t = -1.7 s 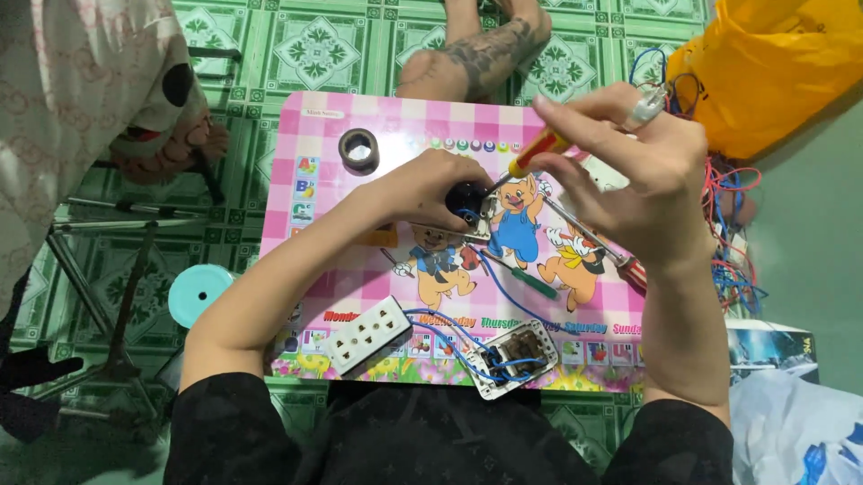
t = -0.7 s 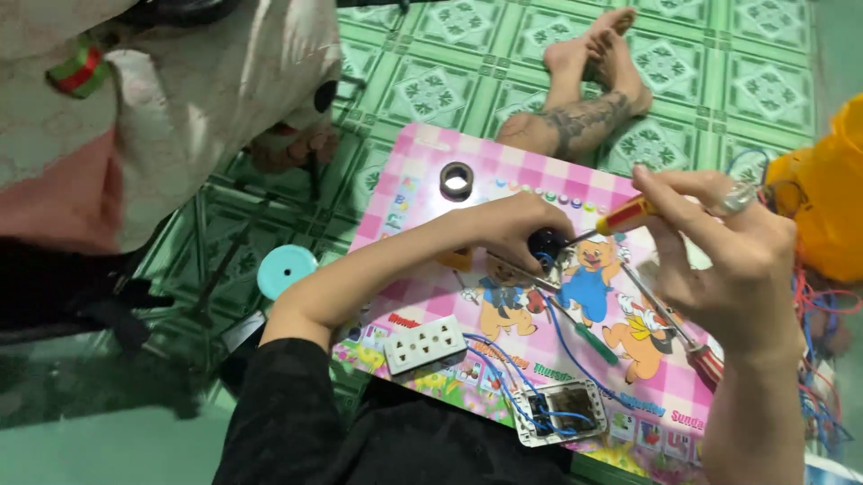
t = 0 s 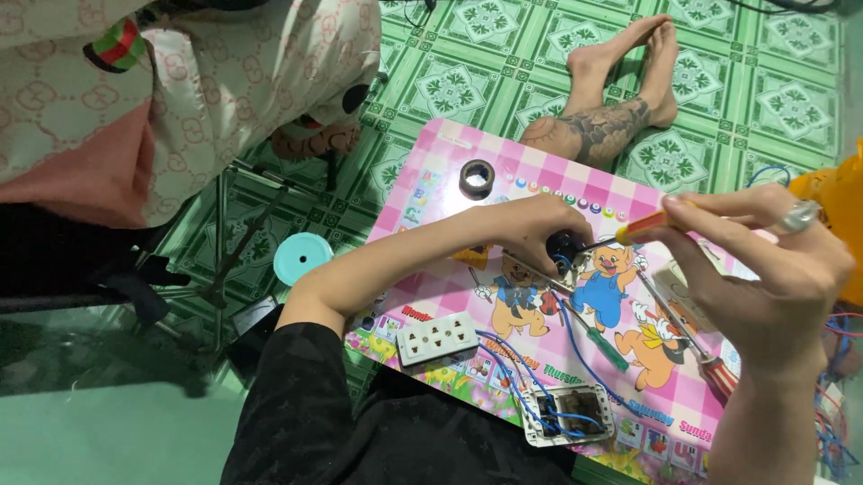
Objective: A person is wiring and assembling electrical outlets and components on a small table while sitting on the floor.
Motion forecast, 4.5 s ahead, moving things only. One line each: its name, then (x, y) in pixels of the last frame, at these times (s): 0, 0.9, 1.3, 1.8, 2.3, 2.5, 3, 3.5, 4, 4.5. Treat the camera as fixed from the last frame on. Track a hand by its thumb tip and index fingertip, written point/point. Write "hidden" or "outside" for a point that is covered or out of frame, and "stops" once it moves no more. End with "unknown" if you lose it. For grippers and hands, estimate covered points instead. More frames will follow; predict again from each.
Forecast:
red and yellow screwdriver: (639, 229) (640, 227) (641, 225) (644, 231) (646, 227) (650, 227) (654, 225) (656, 216) (658, 214) (645, 222)
right hand: (659, 224)/(671, 208) (662, 218)/(670, 203) (674, 231)/(663, 201) (655, 222)/(673, 209) (676, 223)/(669, 202) (673, 229)/(670, 200) (651, 212)/(675, 194) (669, 221)/(675, 182) (663, 221)/(670, 186) (657, 222)/(668, 194)

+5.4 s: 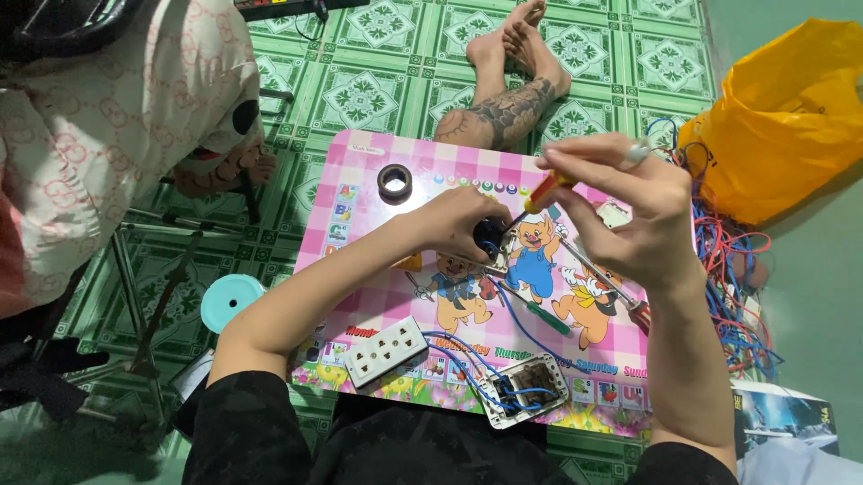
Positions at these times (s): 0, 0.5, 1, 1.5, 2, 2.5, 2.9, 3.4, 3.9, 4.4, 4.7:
left hand: (479, 260)/(505, 229) (477, 259)/(504, 230) (479, 260)/(501, 230) (479, 260)/(501, 228) (480, 264)/(500, 220) (480, 261)/(501, 220) (480, 259)/(500, 223) (479, 258)/(495, 222) (474, 259)/(494, 220) (488, 266)/(493, 225) (504, 236)/(496, 228)
right hand: (557, 196)/(546, 159) (544, 190)/(548, 158) (560, 182)/(569, 145) (542, 184)/(560, 147) (539, 194)/(548, 153) (552, 188)/(553, 143) (559, 184)/(550, 152) (545, 196)/(550, 157) (542, 192)/(548, 152) (557, 193)/(549, 154) (558, 191)/(548, 150)

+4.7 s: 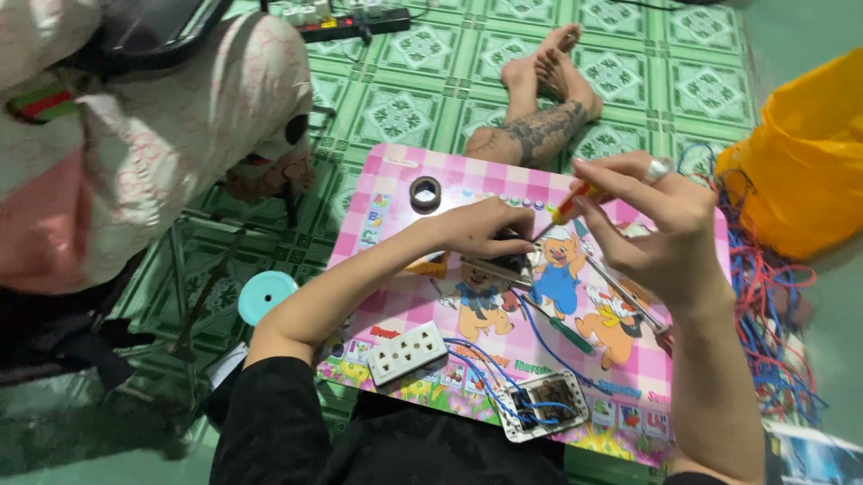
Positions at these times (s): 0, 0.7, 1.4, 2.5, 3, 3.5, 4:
red and yellow screwdriver: (568, 207) (574, 204) (570, 202) (572, 206) (579, 195) (570, 190) (685, 216)
left hand: (528, 248)/(520, 241) (527, 243)/(519, 240) (521, 244)/(512, 238) (512, 241)/(505, 239) (510, 240)/(504, 236) (517, 242)/(508, 237) (510, 238)/(506, 235)
right hand: (583, 206)/(574, 165) (587, 204)/(578, 166) (589, 204)/(576, 160) (580, 204)/(571, 167) (575, 180)/(596, 148) (577, 188)/(579, 145) (745, 206)/(783, 169)

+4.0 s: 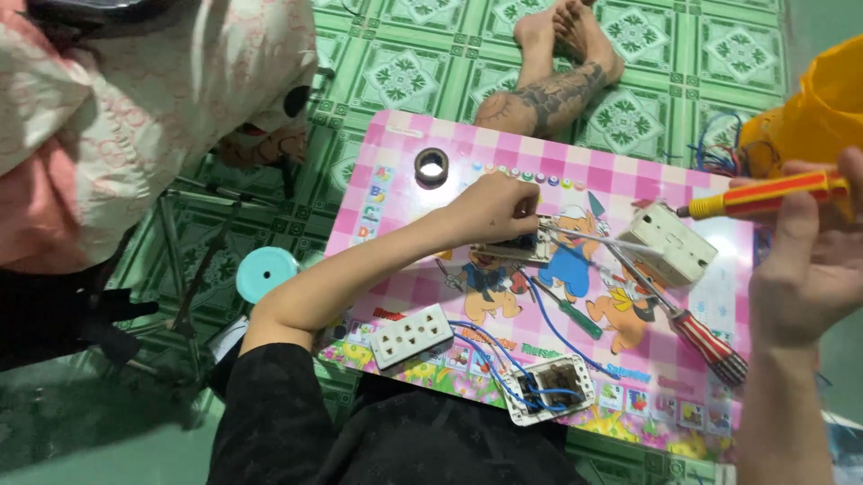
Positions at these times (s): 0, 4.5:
red and yellow screwdriver: (728, 205) (579, 274)
switch panel with dark blue modules: (514, 244) (507, 222)
left hand: (532, 221)/(527, 216) (308, 328)/(317, 329)

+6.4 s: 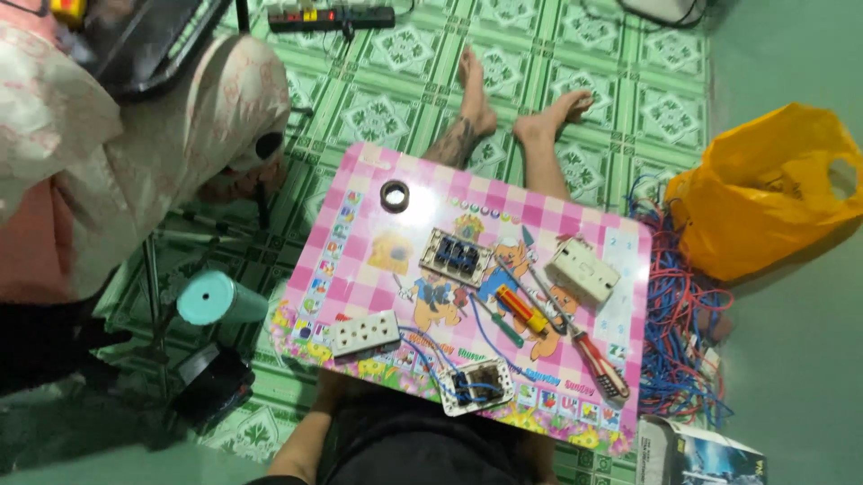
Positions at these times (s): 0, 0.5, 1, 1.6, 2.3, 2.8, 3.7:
pink cartoon lap table: (467, 284) (467, 284) (467, 284) (476, 292) (475, 288) (478, 281) (545, 347)
left hand: (341, 381)/(338, 368) (341, 370)/(333, 360) (265, 303)/(285, 324) (302, 262)/(312, 278) (302, 270)/(313, 278) (300, 270)/(301, 273) (461, 337)/(466, 342)

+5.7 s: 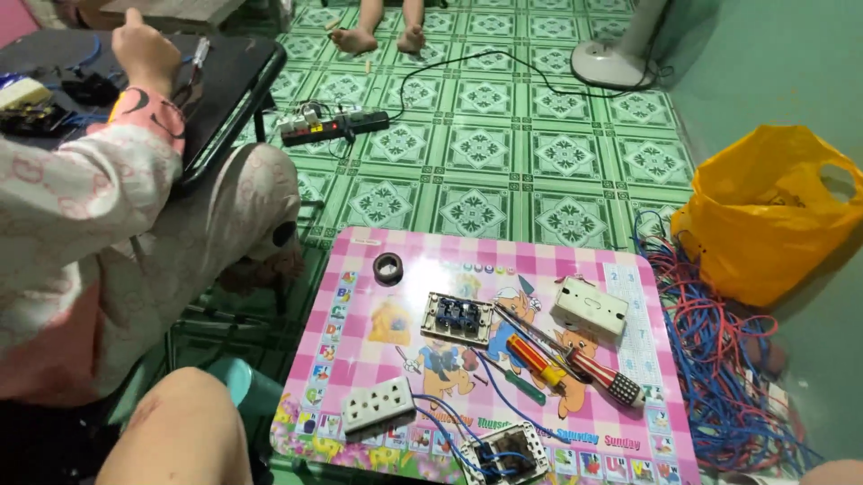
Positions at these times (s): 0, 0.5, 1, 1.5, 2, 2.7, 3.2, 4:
switch panel with dark blue modules: (457, 318) (457, 318) (435, 286) stops
left hand: (156, 23)/(149, 14) (426, 300)/(436, 276) (445, 303)/(449, 269) (437, 278)/(448, 270) (437, 273)/(443, 269) (437, 275)/(443, 272) (436, 274)/(446, 272) (432, 269)/(449, 270)

